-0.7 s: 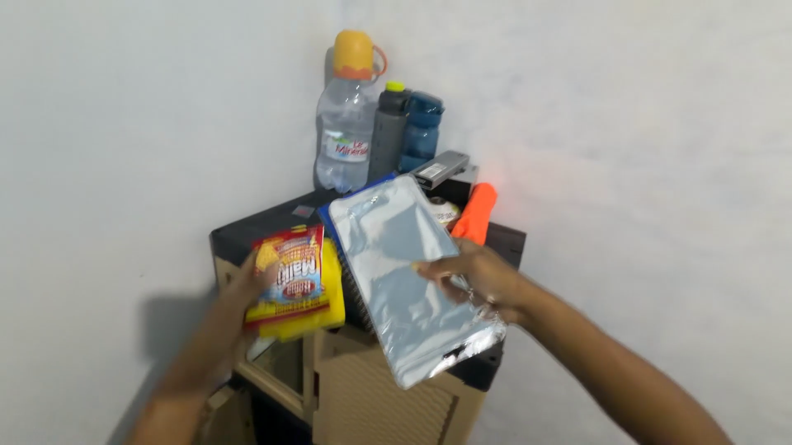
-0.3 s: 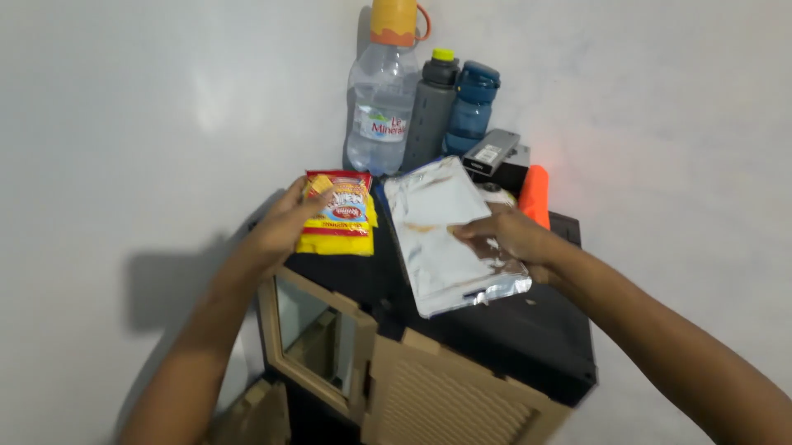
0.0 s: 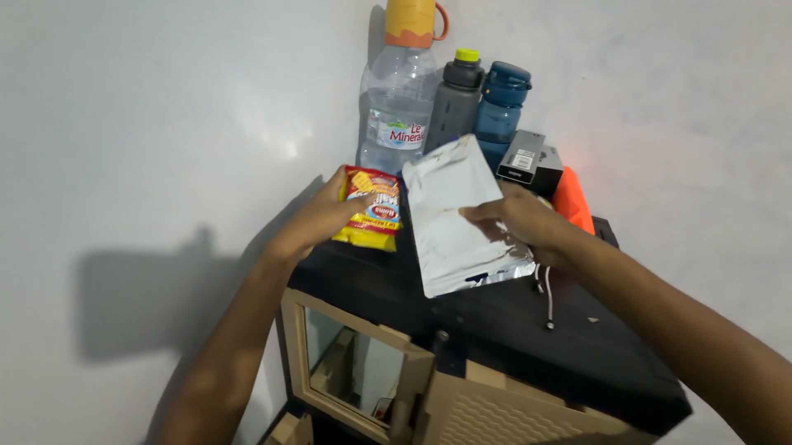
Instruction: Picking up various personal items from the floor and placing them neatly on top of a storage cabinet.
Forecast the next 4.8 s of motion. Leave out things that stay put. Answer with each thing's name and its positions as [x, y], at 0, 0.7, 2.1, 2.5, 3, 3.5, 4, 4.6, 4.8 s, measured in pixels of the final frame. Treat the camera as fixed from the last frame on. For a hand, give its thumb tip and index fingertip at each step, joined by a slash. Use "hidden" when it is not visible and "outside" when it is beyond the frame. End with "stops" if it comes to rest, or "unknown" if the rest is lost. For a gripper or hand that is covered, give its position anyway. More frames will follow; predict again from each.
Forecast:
red and yellow snack packets: [369, 208] [380, 196] [380, 204] stops
silver and blue foil pouch with brown notebook: [460, 219] [468, 199] [442, 240] [426, 208] [436, 173] [432, 193] [438, 200] [426, 192] [426, 192]
left hand: [373, 196]/[349, 169] [377, 176]/[371, 163] [403, 231]/[404, 194] [385, 207]/[390, 192] [408, 177]/[413, 157] [412, 197]/[418, 181] [424, 224]/[420, 192] [429, 247]/[429, 208] [448, 373]/[449, 337]
right hand: [467, 212]/[475, 212] [473, 193]/[483, 192] [470, 238]/[463, 211] [480, 226]/[473, 209] [471, 197]/[473, 184] [459, 206]/[454, 192] [440, 226]/[452, 206] [493, 260]/[488, 219] [595, 368]/[591, 292]

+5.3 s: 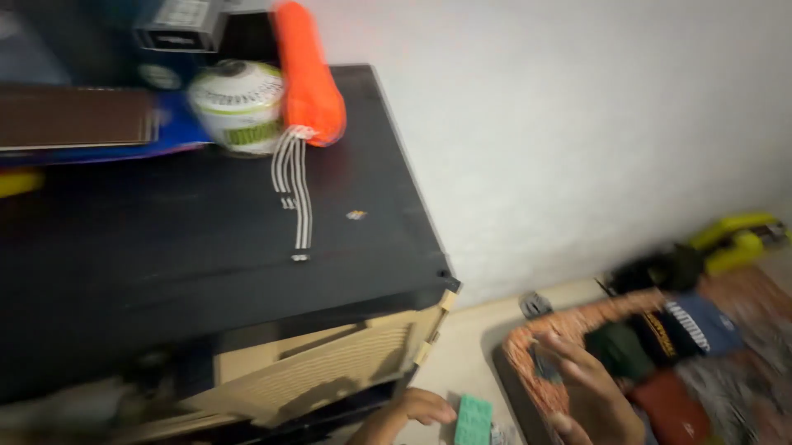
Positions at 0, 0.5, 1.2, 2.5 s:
left hand: [417, 440]/[441, 416] outside/[459, 436] outside outside
right hand: [560, 409]/[567, 367] outside outside outside

